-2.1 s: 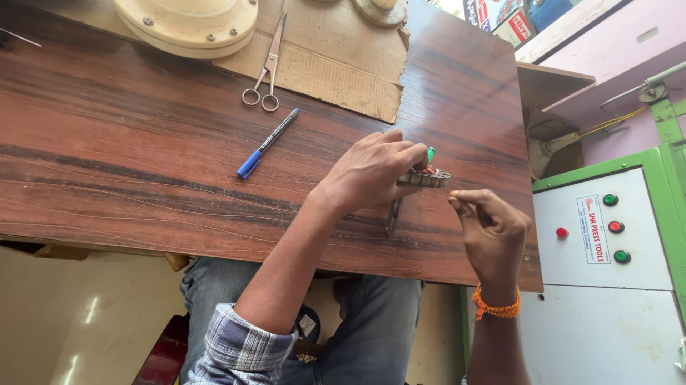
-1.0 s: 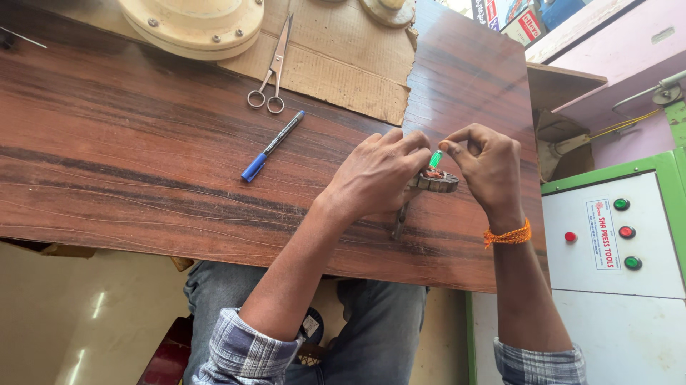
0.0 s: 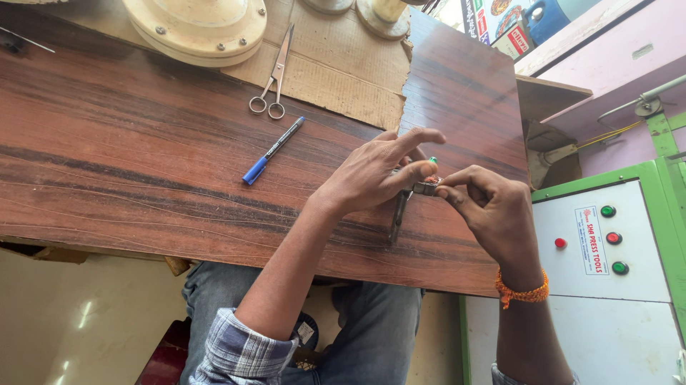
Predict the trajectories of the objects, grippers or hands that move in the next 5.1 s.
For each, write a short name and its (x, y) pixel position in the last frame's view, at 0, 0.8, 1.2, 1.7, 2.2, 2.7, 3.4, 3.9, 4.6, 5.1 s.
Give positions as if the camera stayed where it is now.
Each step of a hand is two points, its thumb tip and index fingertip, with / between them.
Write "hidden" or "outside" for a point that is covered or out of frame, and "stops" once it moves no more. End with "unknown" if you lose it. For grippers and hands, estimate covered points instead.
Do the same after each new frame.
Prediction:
metal fan stator with shaft and green peg: (421, 187) (423, 186) (435, 186) (424, 180) (449, 177) (440, 176) (415, 179) (418, 181) (434, 184) (426, 200)
thin copper wire: (437, 185) (455, 192) (463, 195) (450, 176) hidden hidden (434, 175) hidden hidden hidden
left hand: (439, 175)/(439, 140) (422, 196)/(429, 174) (430, 196)/(437, 172) (420, 189)/(426, 167) (429, 187)/(454, 153) (424, 188)/(453, 155) (421, 207)/(440, 137) (440, 175)/(442, 129) (443, 175)/(432, 161) (426, 209)/(436, 177)
right hand: (443, 187)/(444, 182) (433, 229)/(427, 224) (472, 196)/(474, 192) (457, 176)/(459, 172) (459, 148)/(453, 145) (454, 139)/(448, 137) (441, 175)/(440, 167) (438, 183)/(442, 175) (423, 210)/(424, 202) (436, 235)/(431, 229)

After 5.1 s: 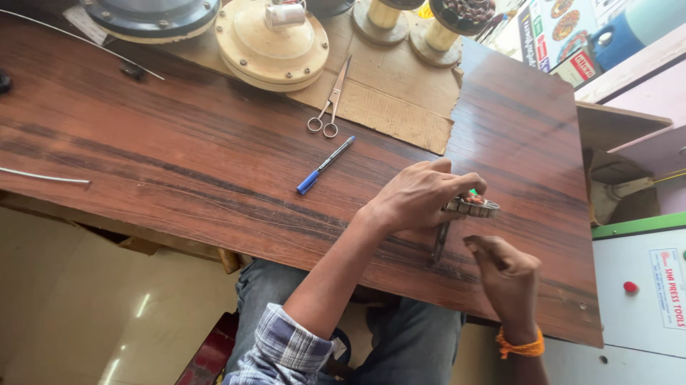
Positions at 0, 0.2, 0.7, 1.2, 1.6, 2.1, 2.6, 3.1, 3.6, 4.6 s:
metal fan stator with shaft and green peg: (467, 206) (474, 206) (483, 200) (486, 198) (477, 196) (473, 194) (469, 195) (458, 193) (465, 195) (470, 203)
thin copper wire: hidden hidden hidden (521, 203) (511, 200) (498, 198) (485, 195) hidden hidden hidden
left hand: (467, 215)/(478, 186) (469, 213)/(478, 190) (469, 206)/(484, 181) (471, 203)/(485, 181) (461, 203)/(481, 177) (468, 200)/(472, 175) (464, 213)/(503, 147) (468, 212)/(491, 156) (462, 214)/(480, 181) (464, 206)/(472, 188)
right hand: (476, 243)/(471, 236) (503, 243)/(504, 237) (526, 220)/(529, 220) (530, 203)/(532, 201) (505, 167)/(504, 165) (490, 160)/(493, 155) (494, 198)/(496, 193) (479, 205)/(483, 199) (445, 224)/(451, 217) (503, 215)/(506, 211)

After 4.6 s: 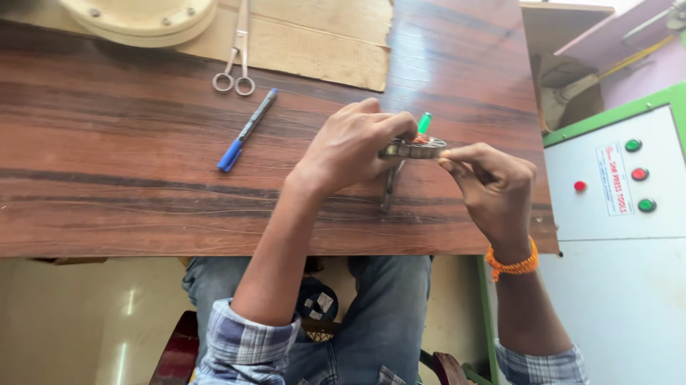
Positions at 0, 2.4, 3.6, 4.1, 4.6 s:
metal fan stator with shaft and green peg: (409, 150) (415, 127) (410, 144) stops
left hand: (404, 155)/(408, 133) (396, 120)/(414, 81) (406, 161)/(423, 129) (406, 158)/(417, 135) (395, 157)/(418, 120)

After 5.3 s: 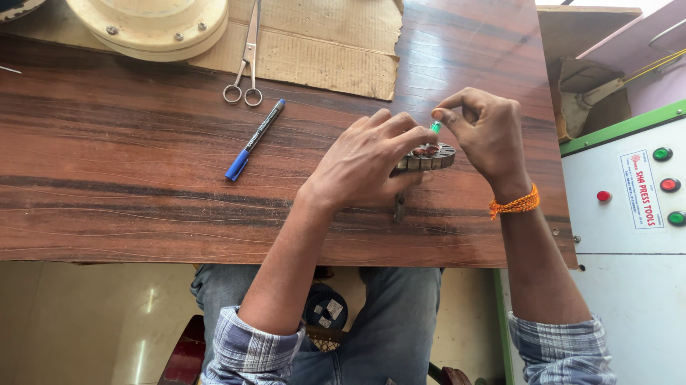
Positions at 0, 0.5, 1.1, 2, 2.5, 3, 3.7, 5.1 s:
metal fan stator with shaft and green peg: (422, 161) (408, 162) (408, 157) (415, 164) (413, 160) (420, 159) (416, 154) (397, 152)
left hand: (422, 178)/(431, 134) (426, 192)/(440, 112) (416, 134)/(417, 127) (413, 177)/(415, 151) (410, 170)/(422, 133) (398, 172)/(430, 131) (406, 168)/(414, 122) (397, 133)/(400, 76)
right hand: (439, 109)/(440, 109) (434, 156)/(436, 147) (423, 164)/(429, 159) (464, 179)/(466, 175) (448, 139)/(450, 137) (430, 124)/(423, 123) (428, 113)/(428, 109) (429, 144)/(429, 135)

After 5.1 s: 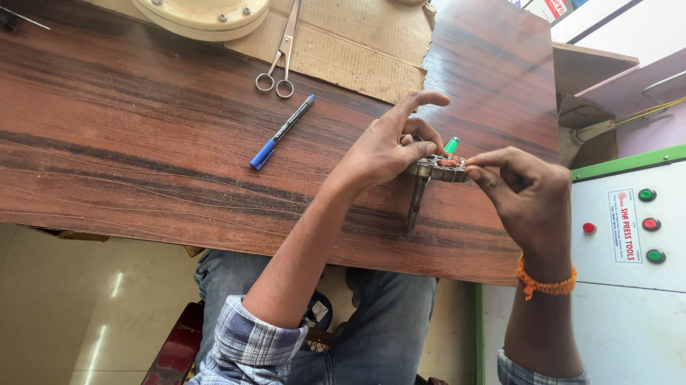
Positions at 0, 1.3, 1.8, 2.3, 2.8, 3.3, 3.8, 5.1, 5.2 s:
metal fan stator with shaft and green peg: (433, 170) (445, 170) (459, 191) (462, 197) (456, 190) (450, 183) (446, 187) (452, 182) (453, 183)
thin copper wire: (461, 166) (463, 176) (436, 209) (442, 191) (448, 172) (455, 152) (457, 174) hidden hidden
left hand: (436, 152)/(446, 98) (446, 162)/(452, 152) (449, 198)/(461, 167) (458, 208)/(473, 184) (442, 198)/(468, 173) (446, 198)/(451, 169) (457, 165)/(457, 149) (441, 194)/(456, 166) (439, 194)/(456, 167)
right hand: (468, 167)/(469, 159) (471, 188)/(476, 180) (435, 231)/(430, 223) (511, 231)/(508, 228) (500, 159)/(497, 157) (469, 149)/(466, 146) (470, 173)/(465, 166) (463, 225)/(458, 215) (478, 226)/(475, 217)

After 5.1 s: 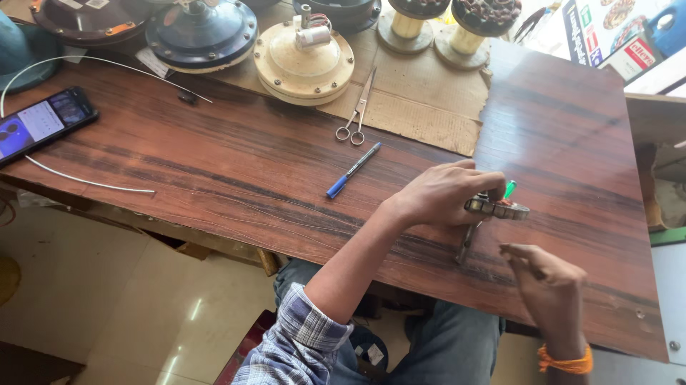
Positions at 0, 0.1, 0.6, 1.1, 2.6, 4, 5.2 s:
left hand: (484, 219)/(497, 193) (481, 219)/(496, 194) (475, 220)/(486, 200) (472, 220)/(492, 189) (489, 189)/(495, 176) (477, 214)/(501, 191) (507, 182)/(508, 159)
right hand: (509, 253)/(504, 242) (524, 253)/(521, 244) (534, 206)/(535, 201) (500, 172)/(498, 170) (482, 221)/(481, 214) (529, 207)/(532, 205) (508, 162)/(509, 158)

